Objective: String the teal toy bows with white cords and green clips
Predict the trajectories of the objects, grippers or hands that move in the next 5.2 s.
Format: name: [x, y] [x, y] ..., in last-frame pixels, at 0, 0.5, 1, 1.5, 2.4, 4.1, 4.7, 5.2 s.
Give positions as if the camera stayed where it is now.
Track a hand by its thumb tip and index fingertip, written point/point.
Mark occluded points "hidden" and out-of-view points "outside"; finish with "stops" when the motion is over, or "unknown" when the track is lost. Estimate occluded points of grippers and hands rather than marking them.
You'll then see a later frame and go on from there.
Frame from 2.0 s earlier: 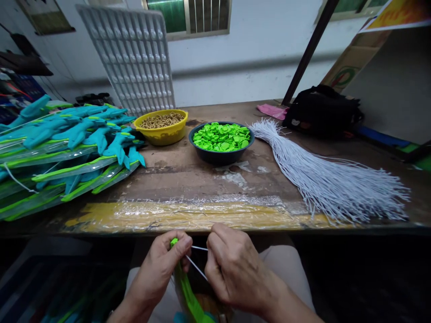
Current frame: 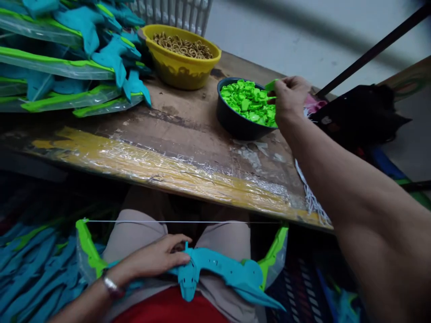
teal and green toy bow: [190, 269] [212, 272] [245, 224] [245, 225] [233, 214] [160, 170] [159, 176] [180, 204]
white cord: [182, 222] [167, 230] [193, 188] [188, 196] [172, 188] [162, 109] [200, 200] [223, 239]
green plastic clip: hidden [286, 259] [325, 294] [277, 255] [249, 226] [148, 168] hidden hidden
green plastic clip: hidden hidden hidden hidden hidden hidden [251, 116] [191, 212]
left hand: [189, 256]/[193, 244] [214, 272]/[211, 249] [254, 233]/[233, 202] [263, 240]/[237, 202] [245, 227]/[228, 202] [149, 156]/[158, 178] [169, 176]/[188, 185] [196, 191]/[180, 241]

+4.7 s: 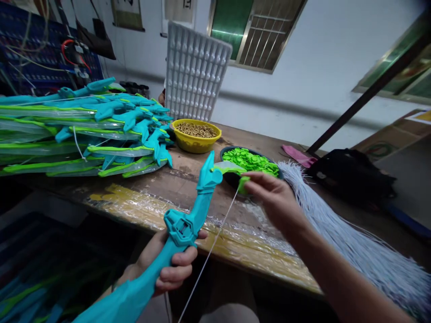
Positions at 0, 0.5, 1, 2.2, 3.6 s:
teal and green toy bow: [181, 228] [195, 253] [189, 260] [190, 256] [197, 277]
white cord: [210, 251] [230, 291] [230, 302] outside [227, 316]
green plastic clip: [244, 184] [204, 260] [198, 260] [196, 260] [206, 281]
left hand: [187, 228]/[202, 237] [208, 242]/[195, 289] [208, 253]/[189, 297] [201, 241]/[203, 272] [207, 258]/[209, 315]
right hand: [243, 180]/[241, 177] [209, 254]/[204, 253] [203, 253]/[197, 251] [205, 274]/[197, 271] [208, 281]/[194, 264]

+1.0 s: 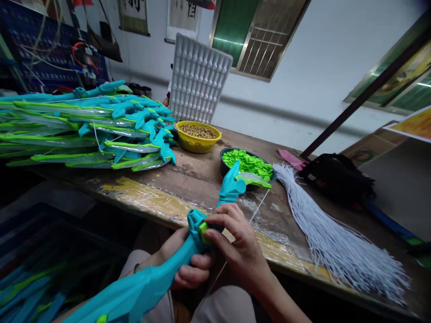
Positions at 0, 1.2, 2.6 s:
teal and green toy bow: [197, 231] [196, 232] [203, 246]
white cord: [229, 258] [217, 286] [226, 274]
green plastic clip: [204, 231] [202, 231] [210, 247]
left hand: [212, 226]/[197, 256] [204, 223]/[207, 245] [210, 233]/[211, 274]
right hand: [208, 227]/[203, 225] [209, 243]/[203, 238] [212, 247]/[201, 235]

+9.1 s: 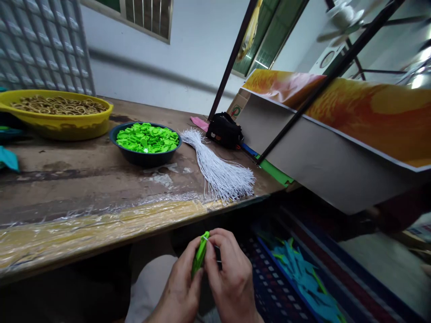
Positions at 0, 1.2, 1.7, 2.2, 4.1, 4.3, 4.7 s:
teal and green toy bow: [199, 256] outside outside hidden hidden hidden hidden
white cord: [217, 261] [212, 259] outside outside hidden hidden hidden
left hand: [199, 265]/[204, 239] [200, 242]/[198, 246] unknown
right hand: [215, 244]/[208, 246] [206, 256]/[209, 247] unknown

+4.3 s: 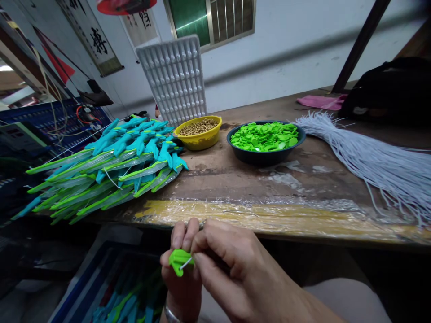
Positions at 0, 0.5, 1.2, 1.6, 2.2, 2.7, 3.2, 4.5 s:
teal and green toy bow: [180, 263] [181, 262] [201, 235] [225, 301] [233, 286] [237, 284] [252, 291] [268, 303]
white cord: [187, 264] [188, 265] hidden hidden hidden [264, 274] [286, 286] [291, 298]
left hand: [161, 255]/[178, 250] [166, 253]/[183, 250] [198, 232]/[203, 231] [206, 227]/[204, 224] [230, 230]/[230, 235] [240, 240]/[239, 248] [256, 243]/[252, 247] [262, 248]/[259, 271]
right hand: [194, 254]/[195, 277] [198, 254]/[197, 278] [207, 249]/[195, 248] [214, 256]/[202, 243] [224, 215]/[216, 227] [252, 237]/[256, 250] [256, 242]/[264, 243] [269, 257]/[269, 261]

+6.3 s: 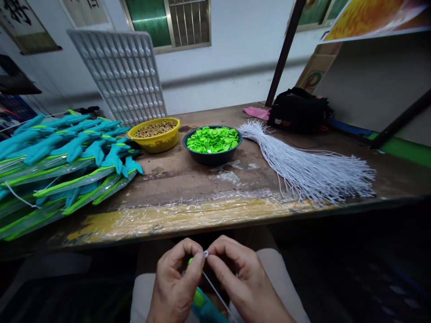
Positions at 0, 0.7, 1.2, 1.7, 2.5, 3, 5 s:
teal and green toy bow: [205, 309] [208, 309] [209, 308] [210, 309] [146, 290] [115, 281] [196, 272]
white cord: [215, 291] [216, 297] [206, 259] [214, 264] [207, 266] [156, 274] [141, 215]
left hand: [201, 253]/[200, 267] [203, 256]/[201, 272] [204, 254]/[200, 270] [206, 261]/[198, 279] unknown
right hand: [208, 253]/[207, 269] [207, 255]/[209, 269] [217, 261]/[210, 271] [228, 261]/[227, 277] [221, 257]/[216, 272] [209, 148]/[211, 147] [223, 301]/[210, 300]

